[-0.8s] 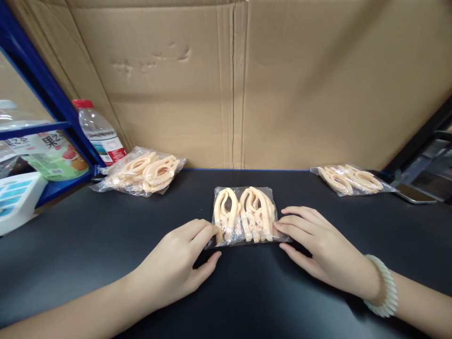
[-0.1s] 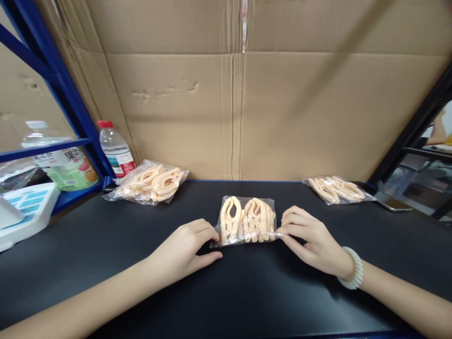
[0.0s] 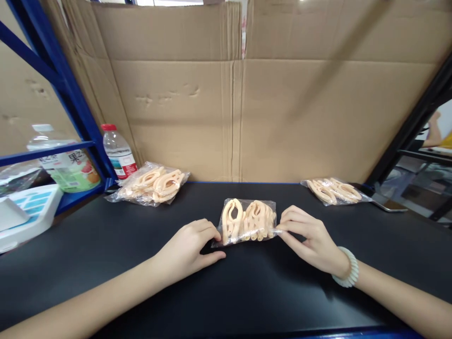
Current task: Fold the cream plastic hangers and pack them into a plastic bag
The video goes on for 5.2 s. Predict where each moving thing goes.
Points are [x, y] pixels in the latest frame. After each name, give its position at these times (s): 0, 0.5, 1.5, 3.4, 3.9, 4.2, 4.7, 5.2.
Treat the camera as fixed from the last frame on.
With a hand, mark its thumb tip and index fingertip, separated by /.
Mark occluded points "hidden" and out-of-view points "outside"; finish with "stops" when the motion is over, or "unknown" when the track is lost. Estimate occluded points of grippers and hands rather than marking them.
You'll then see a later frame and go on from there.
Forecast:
clear bag of folded cream hangers: [248, 221] [261, 218] [345, 166] [339, 188] stops
clear bag of folded cream hangers: [155, 183] [155, 183] [155, 183] [161, 186] [193, 173] [243, 200] [239, 223] [239, 223]
left hand: [222, 254]/[219, 246] [228, 230]/[230, 236] [324, 146]/[318, 146] [137, 180]/[136, 181] [173, 188]/[173, 180] [214, 222]/[227, 211] [223, 248]/[237, 231] [218, 220]/[218, 224]
right hand: [281, 231]/[276, 238] [301, 211]/[298, 218] [361, 148]/[366, 147] unknown

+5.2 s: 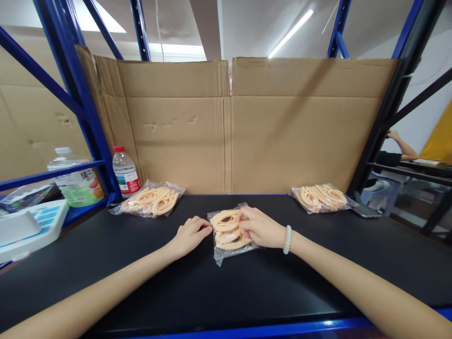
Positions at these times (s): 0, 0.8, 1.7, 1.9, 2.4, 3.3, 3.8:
clear bag of folded cream hangers: [232, 233] [231, 232] [234, 234] [234, 232] [241, 232] [235, 203] [232, 200]
left hand: [211, 228]/[211, 232] [207, 222]/[205, 233] [206, 225]/[209, 236] [208, 223]/[210, 235] [217, 228]/[217, 234] [225, 176]/[225, 178] [228, 170]/[227, 172]
right hand: [250, 231]/[249, 238] [283, 212]/[277, 216] [276, 226]/[262, 234] [275, 225]/[261, 233] [266, 220]/[257, 224] [254, 220]/[253, 202] [253, 220]/[253, 204]

